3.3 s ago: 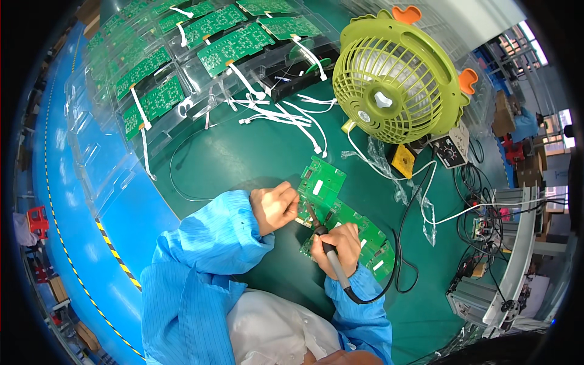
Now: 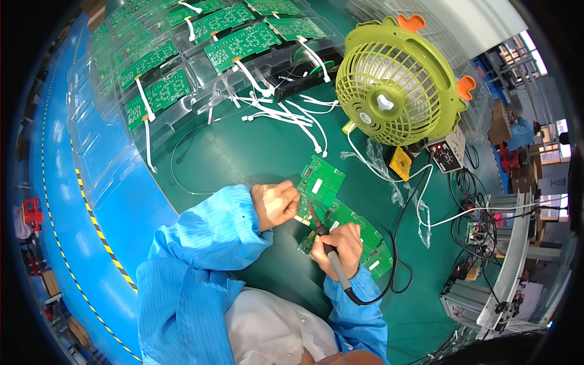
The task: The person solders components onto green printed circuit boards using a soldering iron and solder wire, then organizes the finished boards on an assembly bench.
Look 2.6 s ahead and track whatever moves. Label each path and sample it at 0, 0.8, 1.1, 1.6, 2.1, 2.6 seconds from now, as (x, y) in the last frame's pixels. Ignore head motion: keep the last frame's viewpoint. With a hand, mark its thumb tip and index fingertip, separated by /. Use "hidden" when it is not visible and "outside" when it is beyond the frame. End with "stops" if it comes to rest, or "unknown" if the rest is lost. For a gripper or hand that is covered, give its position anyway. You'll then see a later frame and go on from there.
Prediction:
soldering iron with gray handle: hidden hidden (341, 250) (372, 255) (370, 255) (354, 266)
thin silver solder wire: (172, 161) (172, 161) (171, 164) (185, 167) (222, 163) (213, 156)
green circuit board with white label: (317, 188) (317, 188) (317, 188) (312, 188) (308, 173) (308, 173)
green circuit board with white label: (336, 219) (336, 219) (336, 219) (336, 219) (336, 232) (340, 210)
left hand: (288, 199)/(290, 200) (289, 201)/(290, 201) (287, 198)/(288, 198) (293, 226)/(296, 227) (315, 249)/(317, 248) (309, 218)/(314, 215)

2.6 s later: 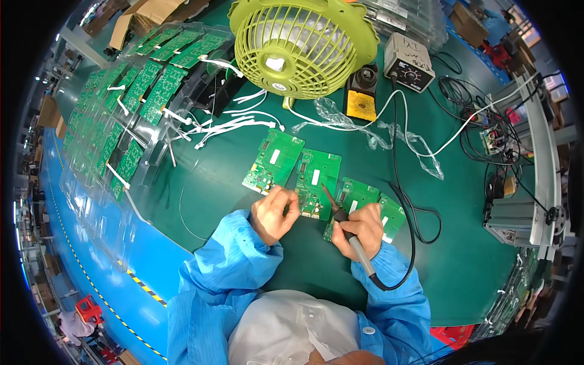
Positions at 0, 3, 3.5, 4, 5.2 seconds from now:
soldering iron with gray handle: (350, 235) (336, 240) (337, 240) (336, 239) (389, 230)
thin silver solder wire: (182, 192) (179, 193) (179, 193) (178, 194) (198, 190)
left hand: (292, 204)/(293, 200) (294, 202)/(296, 201) (294, 202)/(296, 200) (295, 203)/(298, 201) (322, 211)/(323, 207)
right hand: (337, 222)/(344, 224) (325, 229)/(329, 233) (326, 228)/(330, 233) (326, 230)/(329, 233) (375, 221)/(384, 224)

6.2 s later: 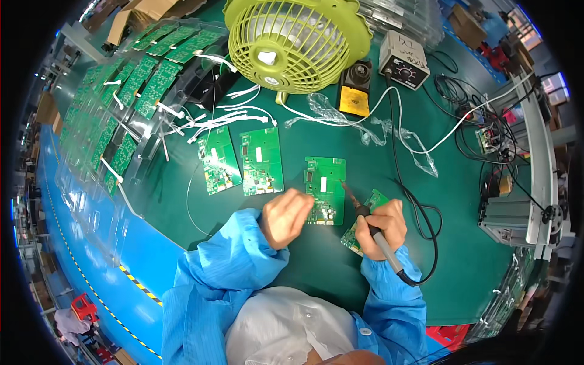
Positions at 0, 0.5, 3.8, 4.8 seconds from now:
soldering iron with gray handle: (374, 229) (352, 245) (344, 252) (371, 234)
right hand: (358, 218)/(365, 221) (340, 230)/(343, 233) (333, 237)/(336, 241) (357, 226)/(366, 229)

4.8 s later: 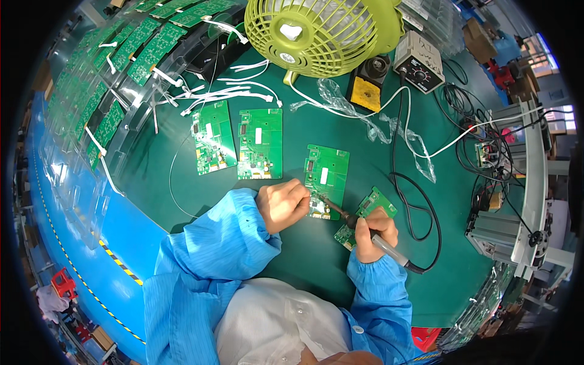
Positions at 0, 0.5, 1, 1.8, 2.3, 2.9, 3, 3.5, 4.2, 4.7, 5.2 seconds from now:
soldering iron with gray handle: (370, 234) (362, 235) (359, 236) hidden hidden (359, 238) (359, 238) (358, 238) (364, 237) (360, 237) (352, 239)

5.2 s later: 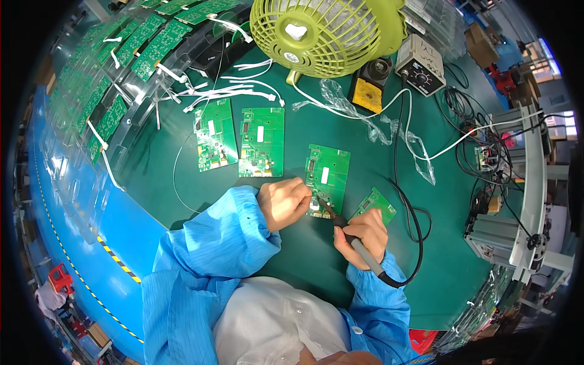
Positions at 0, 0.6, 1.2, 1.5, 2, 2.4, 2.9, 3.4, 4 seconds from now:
soldering iron with gray handle: (351, 238) (367, 238) (410, 214) (412, 208) (425, 212) (409, 222) (368, 247) (372, 237) (370, 238)
thin silver solder wire: (176, 161) (176, 160) (201, 168) (175, 166) (217, 159) (182, 158) (179, 149) (179, 154) (180, 157)
green circuit board with white label: (261, 142) (261, 142) (261, 142) (245, 133) (242, 129) stops
green circuit board with white label: (326, 182) (326, 182) (319, 169) (273, 149) stops
green circuit board with white label: (369, 216) (369, 216) (369, 216) (369, 216) (366, 210) (332, 184) stops
left hand: (299, 195)/(303, 195) (297, 195)/(300, 192) (333, 214)/(333, 210) (311, 191)/(311, 186) (351, 230)/(355, 224) (326, 207)/(326, 204) (297, 198)/(301, 196) (307, 205)/(312, 204) (308, 201)/(311, 201)
right hand: (336, 229)/(345, 230) (350, 228)/(361, 228) (402, 209)/(404, 196) (407, 204)/(409, 191) (417, 204)/(423, 193) (393, 215)/(406, 206) (353, 231)/(366, 232) (353, 227)/(364, 226) (357, 228)/(366, 228)

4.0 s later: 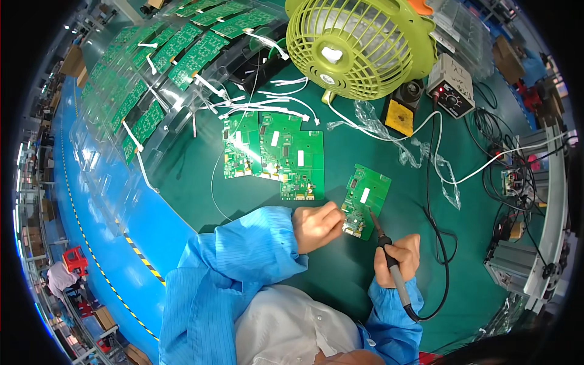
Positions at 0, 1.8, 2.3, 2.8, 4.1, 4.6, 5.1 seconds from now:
soldering iron with gray handle: (391, 260) (370, 261) (373, 261) (371, 260) hidden hidden (373, 261)
right hand: (381, 249)/(389, 250) (360, 249)/(363, 249) stops

